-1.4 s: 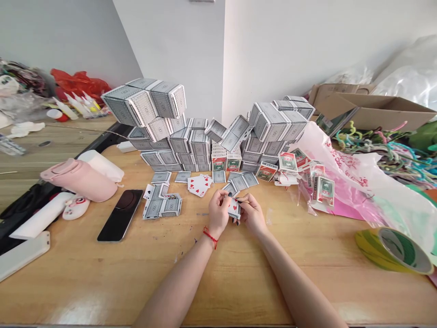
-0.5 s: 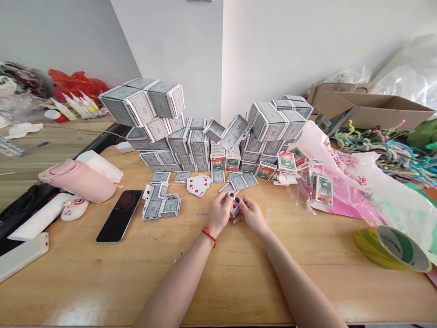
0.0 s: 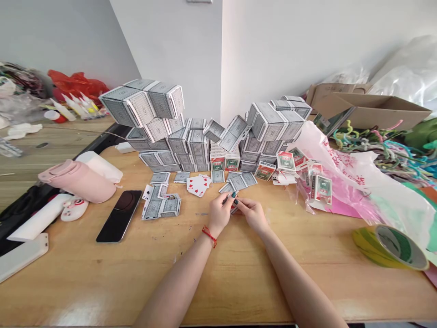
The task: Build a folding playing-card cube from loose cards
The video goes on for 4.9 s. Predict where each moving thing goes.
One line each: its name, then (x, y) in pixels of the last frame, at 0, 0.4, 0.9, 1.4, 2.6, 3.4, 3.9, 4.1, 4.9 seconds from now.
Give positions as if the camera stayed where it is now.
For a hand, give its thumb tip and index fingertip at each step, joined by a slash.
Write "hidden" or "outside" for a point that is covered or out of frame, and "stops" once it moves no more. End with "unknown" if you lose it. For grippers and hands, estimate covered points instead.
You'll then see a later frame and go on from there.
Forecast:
folded interlocking playing cards: (234, 205) (234, 206) (233, 206) (233, 196) (234, 199) (242, 194) (248, 193) (245, 195) (240, 198)
left hand: (233, 197)/(236, 198) (234, 196)/(236, 201) (232, 195)/(236, 200) (232, 196)/(229, 187) (228, 194)/(231, 190) (221, 191)/(220, 187) (242, 205)/(239, 201) (244, 209)/(239, 206) (245, 207)/(242, 188)
right hand: (237, 202)/(230, 201) (236, 203)/(230, 201) (235, 203)/(230, 204) (235, 199)/(238, 199) (241, 196)/(232, 194) (251, 189)/(243, 191) (256, 188)/(248, 188) (253, 190)/(248, 189) (245, 193)/(243, 190)

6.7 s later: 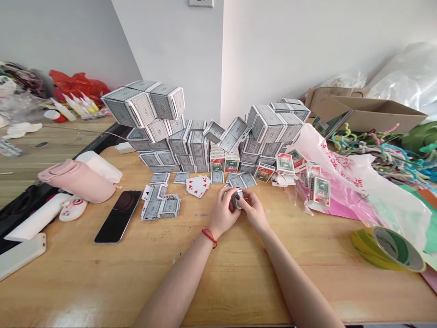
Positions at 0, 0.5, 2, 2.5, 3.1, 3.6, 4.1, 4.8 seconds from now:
folded interlocking playing cards: (237, 200) (238, 198) (229, 192) (230, 188) stops
left hand: (236, 207)/(239, 190) (238, 207)/(241, 188) (224, 195)/(229, 193) (231, 197)/(229, 182) stops
right hand: (239, 198)/(240, 192) (237, 198)/(243, 192) (225, 200)/(229, 183) (232, 191)/(231, 185) (236, 187)/(233, 180) (237, 187)/(234, 180) (235, 186)/(233, 178) (236, 191)/(234, 177)

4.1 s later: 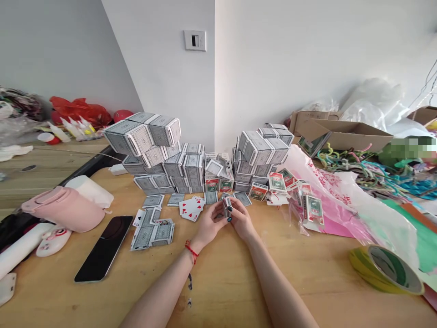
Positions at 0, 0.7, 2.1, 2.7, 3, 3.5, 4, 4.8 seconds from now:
folded interlocking playing cards: (228, 208) (228, 207) (222, 211) (221, 208) (222, 208) (221, 210) (221, 222) (221, 215)
left hand: (229, 218)/(224, 201) (229, 221)/(224, 201) (217, 221)/(220, 205) (215, 218)/(219, 200) (217, 219)/(222, 202) (218, 213)/(221, 217) (215, 212)/(214, 223) (213, 209)/(215, 214)
right hand: (231, 208)/(229, 199) (233, 214)/(230, 198) (225, 212)/(221, 218) (223, 216)/(222, 208) (224, 217)/(222, 214) (222, 214)/(221, 223) (221, 215)/(226, 231) (226, 209)/(225, 219)

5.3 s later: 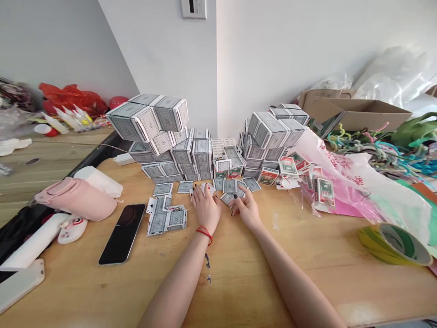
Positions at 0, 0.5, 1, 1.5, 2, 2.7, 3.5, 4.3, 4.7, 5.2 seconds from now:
pair of heart playing cards: (205, 190) (226, 194) (229, 193) (230, 193) (227, 190) (236, 197) (237, 198) stops
left hand: (214, 198)/(208, 186) (223, 201)/(235, 192) (216, 194)/(215, 181) (219, 190)/(223, 194) (216, 190)/(214, 193) (231, 199)/(229, 193) (230, 198)/(228, 205) stops
right hand: (236, 196)/(240, 186) (242, 193)/(235, 204) (238, 194)/(238, 200) (239, 194)/(235, 193) (239, 195)/(239, 194) stops

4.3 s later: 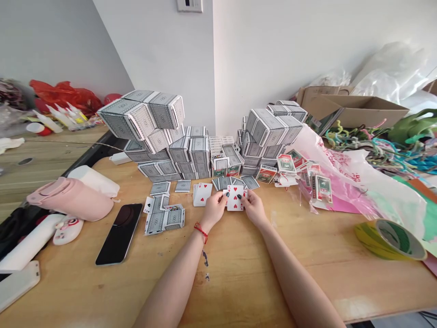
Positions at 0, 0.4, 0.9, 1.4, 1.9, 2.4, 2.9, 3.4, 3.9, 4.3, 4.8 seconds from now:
left hand: (228, 196)/(224, 204) (228, 196)/(224, 205) (228, 197)/(225, 204) (227, 199)/(227, 206) (230, 200)/(230, 208) (231, 201)/(233, 200) (235, 199)/(232, 201) (232, 199)/(226, 203) (228, 196)/(225, 205) (226, 194)/(224, 208) (224, 194)/(223, 203)
right hand: (239, 196)/(238, 194) (239, 195)/(238, 194) (238, 196)/(238, 194) (239, 196)/(238, 194) (239, 195)/(238, 195) (239, 194)/(238, 194) (238, 195)/(237, 195) (237, 196)/(237, 196) (233, 198)/(235, 197) (231, 199)/(233, 200) (236, 199)/(230, 197)

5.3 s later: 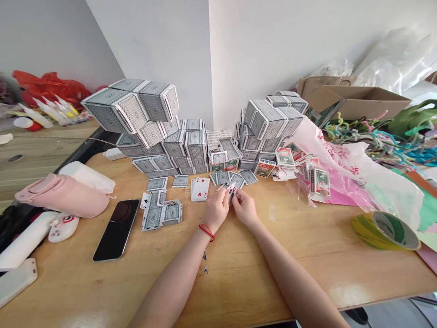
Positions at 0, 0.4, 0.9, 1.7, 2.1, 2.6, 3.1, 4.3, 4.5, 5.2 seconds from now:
pair of heart playing cards: (231, 191) (232, 196) (226, 191) (227, 191) (227, 192) (229, 196) (222, 198) (229, 192) (229, 193) (231, 196)
left hand: (228, 193)/(229, 200) (231, 195)/(230, 203) (221, 192)/(222, 199) (220, 189)/(220, 196) (221, 190)/(220, 198) (226, 192)/(223, 201) (229, 191)/(229, 188) (223, 190)/(223, 179) (222, 190)/(222, 180) (224, 191)/(224, 183)
right hand: (231, 196)/(229, 199) (235, 193)/(233, 200) (232, 195)/(227, 194) (238, 189)/(232, 193) (235, 195)/(232, 196) (234, 194)/(238, 200) (227, 201)/(223, 196) (236, 194)/(236, 180) (236, 195)/(235, 181) (237, 190)/(237, 190)

